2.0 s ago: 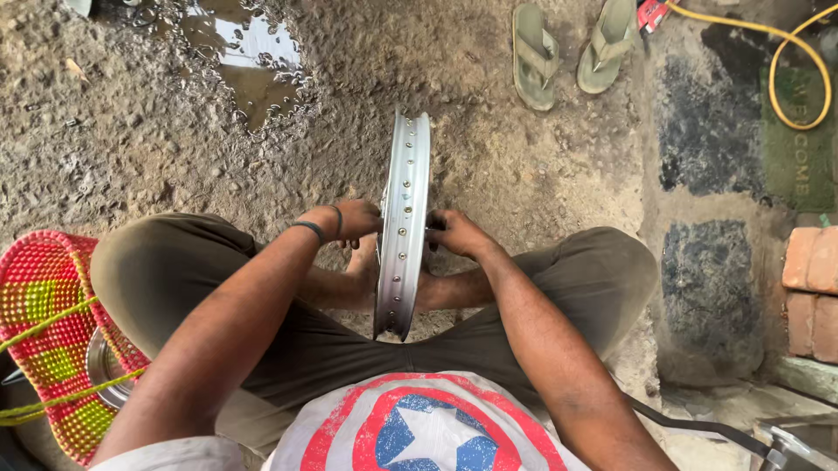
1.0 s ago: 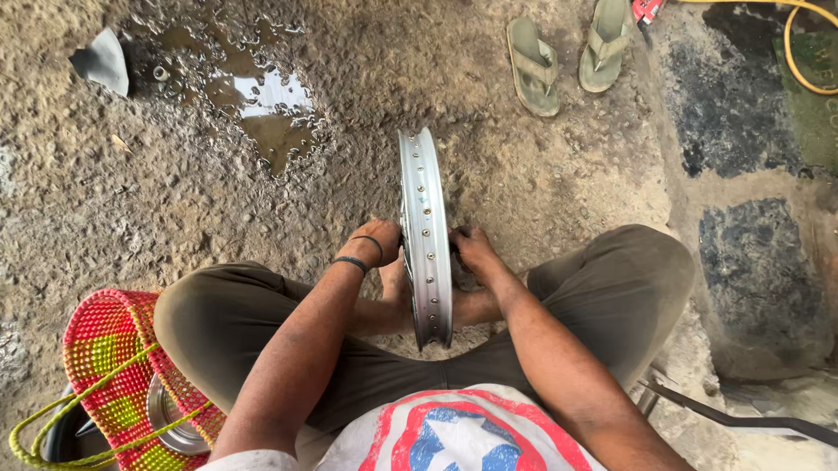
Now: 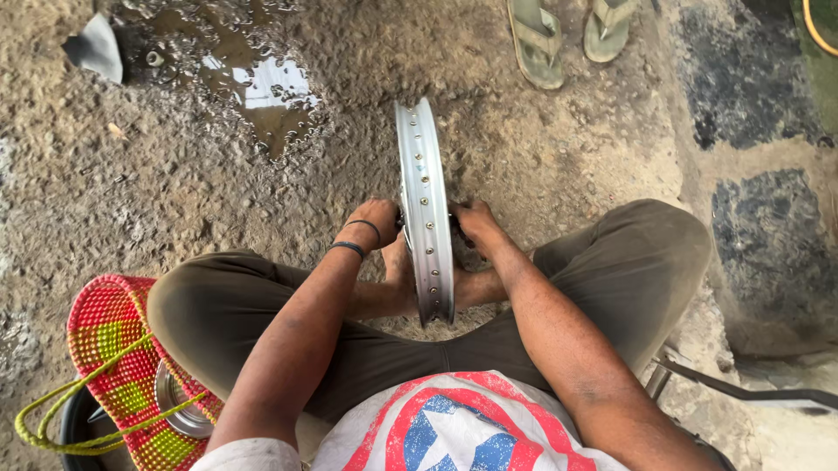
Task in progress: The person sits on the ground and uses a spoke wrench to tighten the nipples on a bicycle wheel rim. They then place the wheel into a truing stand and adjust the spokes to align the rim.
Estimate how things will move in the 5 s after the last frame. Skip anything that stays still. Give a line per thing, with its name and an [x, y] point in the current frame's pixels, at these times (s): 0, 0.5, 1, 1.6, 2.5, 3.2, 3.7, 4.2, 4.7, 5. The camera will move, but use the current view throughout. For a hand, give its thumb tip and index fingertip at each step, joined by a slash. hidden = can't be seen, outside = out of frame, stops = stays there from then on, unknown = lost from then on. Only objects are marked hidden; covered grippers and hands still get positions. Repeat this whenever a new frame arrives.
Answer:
left hand: [394, 221]/[393, 220] [392, 221]/[390, 217] [396, 214]/[391, 210] [395, 220]/[387, 216] [388, 217]/[388, 209] [390, 218]/[385, 214] [380, 210]/[382, 212] [383, 216]/[384, 212] stops
right hand: [447, 202]/[447, 215] [449, 200]/[448, 215] [453, 201]/[455, 205] [447, 200]/[449, 213] [445, 194]/[440, 209] stops

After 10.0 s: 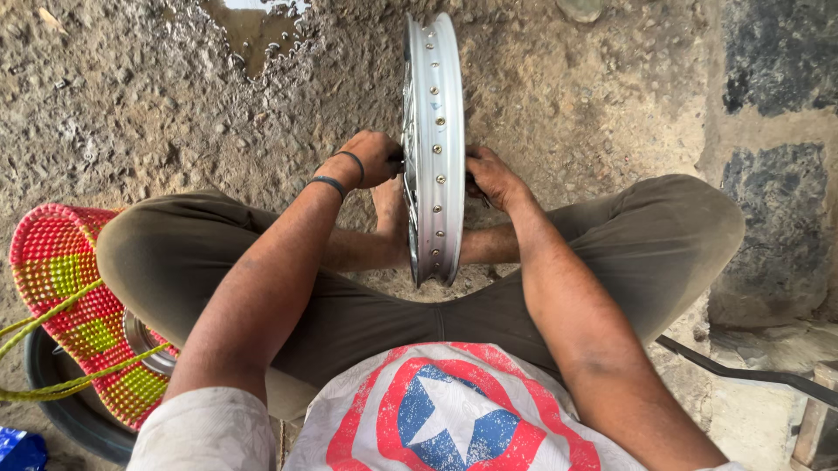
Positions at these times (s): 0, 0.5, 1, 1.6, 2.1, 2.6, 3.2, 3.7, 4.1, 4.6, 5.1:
silver spoked wheel: [433, 150] [436, 152] [429, 141] [431, 86] [354, 101] [309, 100] [365, 30] [340, 46] [335, 77] [338, 90] [343, 98]
metal truing stand: [714, 368] [714, 368] [714, 368] [669, 388] [673, 385] [742, 352] [549, 52] [506, 55] [506, 55] [504, 69] [501, 68]
small metal wrench: [477, 192] [475, 186] [624, 174] hidden hidden hidden hidden hidden hidden hidden [461, 127]
left hand: [401, 165]/[397, 165] [402, 163]/[396, 163] [453, 245]/[460, 224] [389, 98]/[407, 1] [321, 83]/[308, 11] [292, 32]/outside outside [341, 12]/outside [340, 24]/outside [356, 42]/outside [373, 52]/[324, 13]
right hand: [453, 157]/[449, 159] [455, 158]/[451, 158] [596, 167]/[601, 155] [640, 329]/[649, 338] [559, 281]/[560, 289] [589, 200]/[589, 206] [549, 110]/[551, 115] [599, 142]/[600, 146] [795, 107]/[793, 113] [441, 97]/[478, 74] [449, 133]/[468, 132]

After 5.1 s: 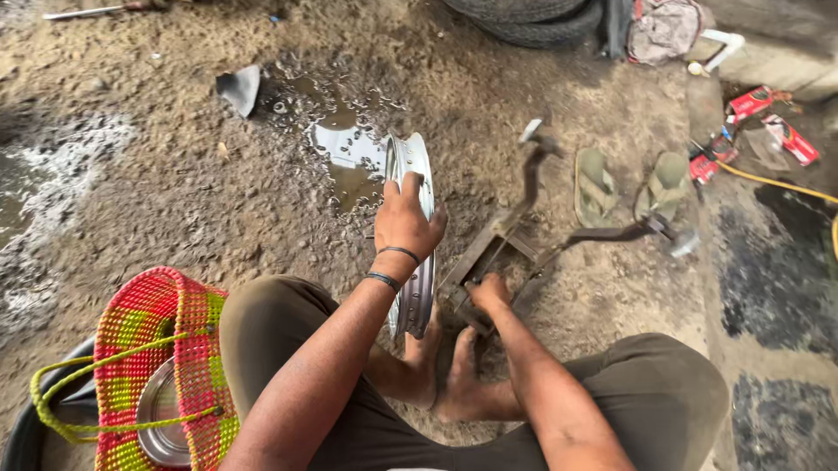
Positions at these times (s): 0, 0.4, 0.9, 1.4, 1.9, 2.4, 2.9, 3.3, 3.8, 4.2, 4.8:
silver spoked wheel: [410, 235] [410, 239] [409, 227] [413, 223] stops
metal truing stand: [511, 249] [498, 250] [486, 248] [482, 244] [485, 245] [486, 242] [486, 243] [487, 242] stops
small metal wrench: [474, 283] [465, 294] [505, 284] [533, 342] stops
left hand: [439, 213]/[417, 185] [441, 212]/[418, 183] [428, 207]/[407, 179] [427, 198]/[413, 170] [431, 194]/[418, 167] [431, 196]/[418, 168] stops
right hand: [462, 285]/[476, 288] [457, 296]/[470, 295] [493, 286]/[500, 288] [516, 278]/[521, 265] [513, 276]/[522, 264] [513, 272]/[519, 266] [512, 273]/[516, 266] [515, 270]/[519, 267] [515, 276]/[517, 267] [524, 270]/[523, 266] [512, 272]/[516, 267]

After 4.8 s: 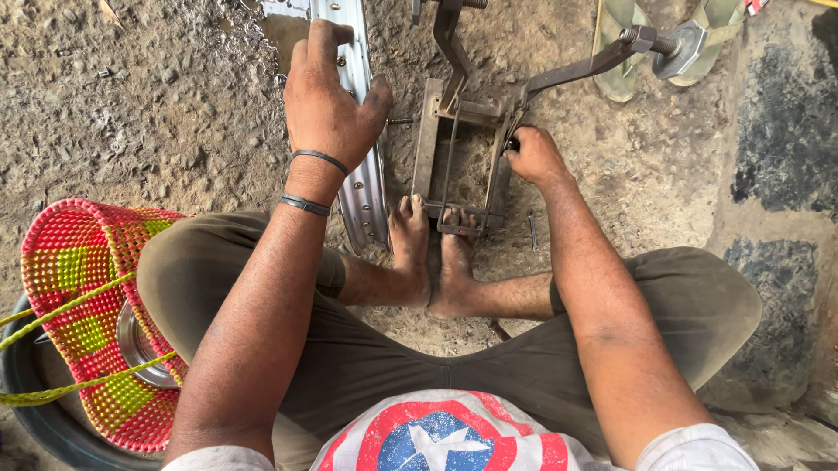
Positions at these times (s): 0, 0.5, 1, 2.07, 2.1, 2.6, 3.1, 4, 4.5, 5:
silver spoked wheel: [354, 122] [350, 123] [356, 124] [301, 145] [303, 147] [338, 164] [347, 184] [355, 202] [579, 219] [581, 56]
metal truing stand: [471, 124] [469, 126] [470, 122] [477, 146] stops
left hand: [373, 84]/[344, 36] [373, 82]/[342, 33] [379, 82]/[327, 22] [222, 92]/[202, 36] [223, 96]/[204, 37] [305, 112]/[325, 93] [323, 170]/[351, 139] [327, 184]/[323, 177] [482, 252]/[534, 217] [389, 46]/outside
right hand: [505, 156]/[511, 149] [505, 163]/[522, 136] [508, 157]/[516, 145] [513, 209]/[514, 183] [516, 207]/[518, 179] [499, 179]/[497, 170] [397, 175]/[376, 188] [385, 232]/[373, 232] [496, 281]/[487, 272] [513, 162]/[510, 148]

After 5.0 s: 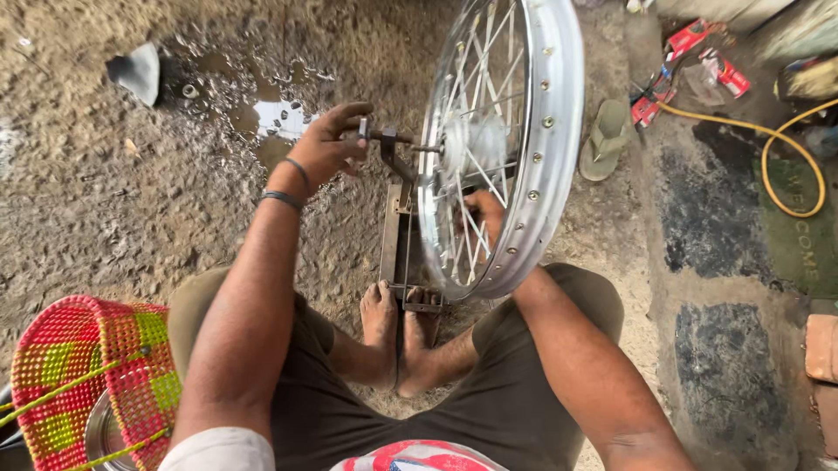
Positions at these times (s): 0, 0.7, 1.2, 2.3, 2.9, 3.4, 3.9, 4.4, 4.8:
silver spoked wheel: [495, 147] [494, 153] [493, 152] [512, 124] [516, 119] [514, 121] [513, 120] [513, 152] [513, 152]
left hand: [363, 149]/[367, 114] [366, 128]/[373, 130] [362, 110]/[369, 142] [518, 100]/[514, 94] [517, 102]/[515, 83] [513, 102]/[512, 85] [515, 100]/[512, 89] [378, 129]/[385, 102] [381, 114]/[385, 112]
right hand: [461, 221]/[459, 213] [458, 217]/[457, 210] [457, 218]/[456, 211] [582, 138]/[583, 147] [569, 148]/[562, 141] [568, 158]/[565, 133] [566, 147]/[569, 136] [565, 157]/[559, 141] [576, 143]/[556, 145]

